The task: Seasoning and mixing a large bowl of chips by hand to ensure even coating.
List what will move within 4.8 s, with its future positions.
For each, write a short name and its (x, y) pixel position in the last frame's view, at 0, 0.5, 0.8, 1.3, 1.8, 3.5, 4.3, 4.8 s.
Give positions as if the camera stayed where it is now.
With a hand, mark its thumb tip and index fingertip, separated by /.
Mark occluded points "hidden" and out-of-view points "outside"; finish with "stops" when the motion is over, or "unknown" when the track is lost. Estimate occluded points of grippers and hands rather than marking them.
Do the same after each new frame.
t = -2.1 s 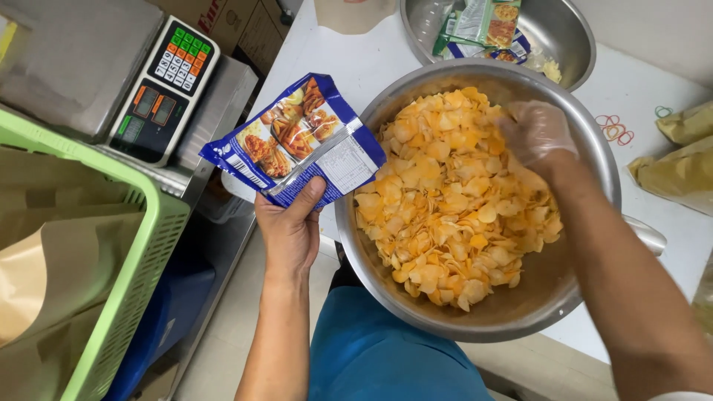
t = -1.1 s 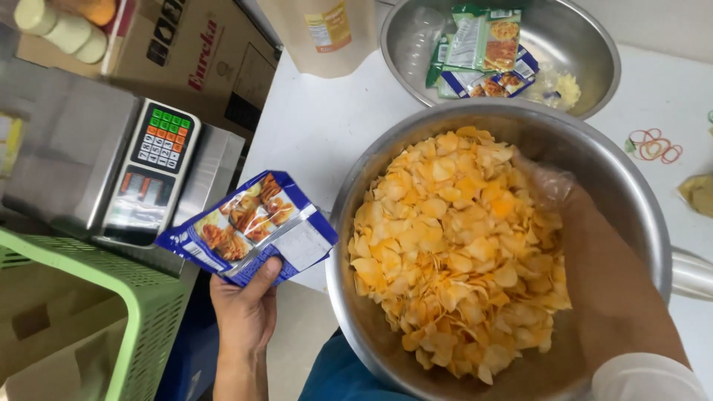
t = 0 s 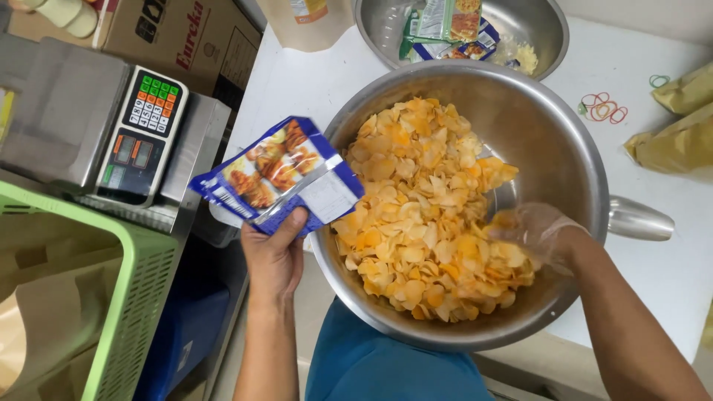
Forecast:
blue seasoning packet: (280, 177) (385, 186) (351, 184) (335, 191) (328, 188) (263, 181) (277, 175) (311, 167)
left hand: (308, 201)/(283, 188) (412, 221)/(372, 190) (380, 222)/(339, 196) (363, 225)/(323, 202) (358, 221)/(318, 196) (281, 207)/(262, 181) (303, 199)/(276, 176) (335, 196)/(313, 172)
right hand: (484, 234)/(496, 234) (445, 221)/(449, 204) (451, 174)/(452, 183) (482, 165)/(488, 174) (481, 221)/(480, 222) (419, 173)/(425, 162) (450, 149)/(459, 134) (470, 215)/(478, 199)

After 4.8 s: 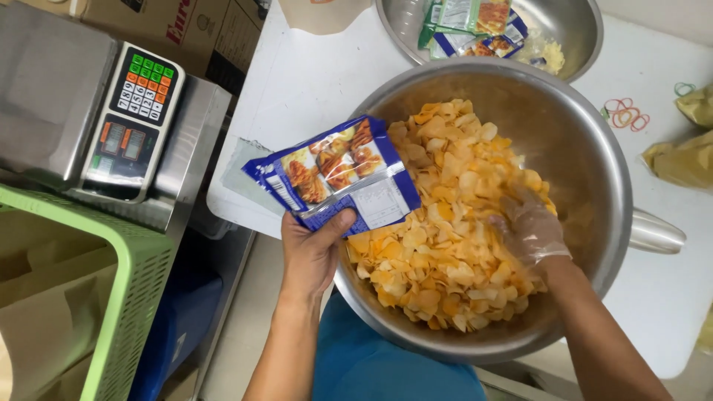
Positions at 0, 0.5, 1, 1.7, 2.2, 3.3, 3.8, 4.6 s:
blue seasoning packet: (335, 177) (424, 214) (356, 229) (309, 247) (306, 224) (253, 226) (263, 184) (415, 60)
left hand: (363, 210)/(337, 182) (444, 238)/(404, 206) (386, 245)/(343, 221) (342, 255)/(305, 236) (339, 236)/(303, 214) (296, 238)/(261, 221) (303, 205)/(275, 192) (335, 172)/(317, 145)
right hand: (484, 220)/(492, 202) (472, 215)/(466, 212) (508, 181)/(505, 178) (506, 177)/(511, 176) (526, 210)/(534, 206) (405, 193)/(418, 168) (415, 157)/(417, 146) (466, 76)/(459, 90)

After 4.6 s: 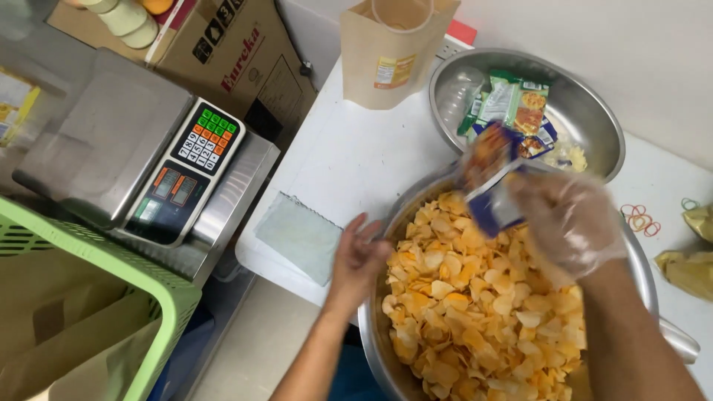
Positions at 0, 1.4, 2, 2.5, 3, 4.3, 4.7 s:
blue seasoning packet: (492, 176) (499, 140) stops
large steel bowl of chips: (507, 299) (479, 301) (525, 381) outside (583, 376) (578, 392) outside
left hand: (385, 248)/(364, 215) (335, 251)/(343, 267) (368, 273)/(373, 287) (393, 258)/(387, 285) (405, 236)/(397, 260) (391, 262)/(385, 275) (380, 283)/(377, 282)
right hand: (531, 192)/(521, 202) (622, 343)/(606, 345) outside outside outside outside outside

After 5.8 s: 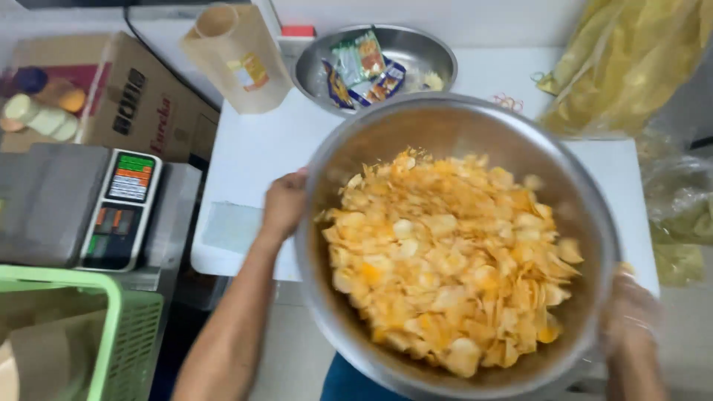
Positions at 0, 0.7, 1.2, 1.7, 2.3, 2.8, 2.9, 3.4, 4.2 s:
large steel bowl of chips: (457, 247) (460, 279) (475, 224) (462, 282) (491, 196) (463, 275) (459, 275) (461, 246) (411, 273)
left hand: (301, 176)/(300, 198) (278, 219)/(290, 245) (291, 189)/(296, 211) (288, 242)/(299, 259) (257, 262)/(262, 289) (298, 206)/(303, 227) (297, 236)/(293, 230) (258, 219)/(268, 242) (267, 225)/(271, 235)
right hand: (606, 291)/(612, 287) (629, 246)/(631, 281) (643, 269)/(633, 284) (610, 274)/(609, 284) (707, 282)/(686, 296) (608, 278)/(614, 287) (600, 271)/(600, 280) (650, 262)/(646, 271) (576, 270)/(564, 292)

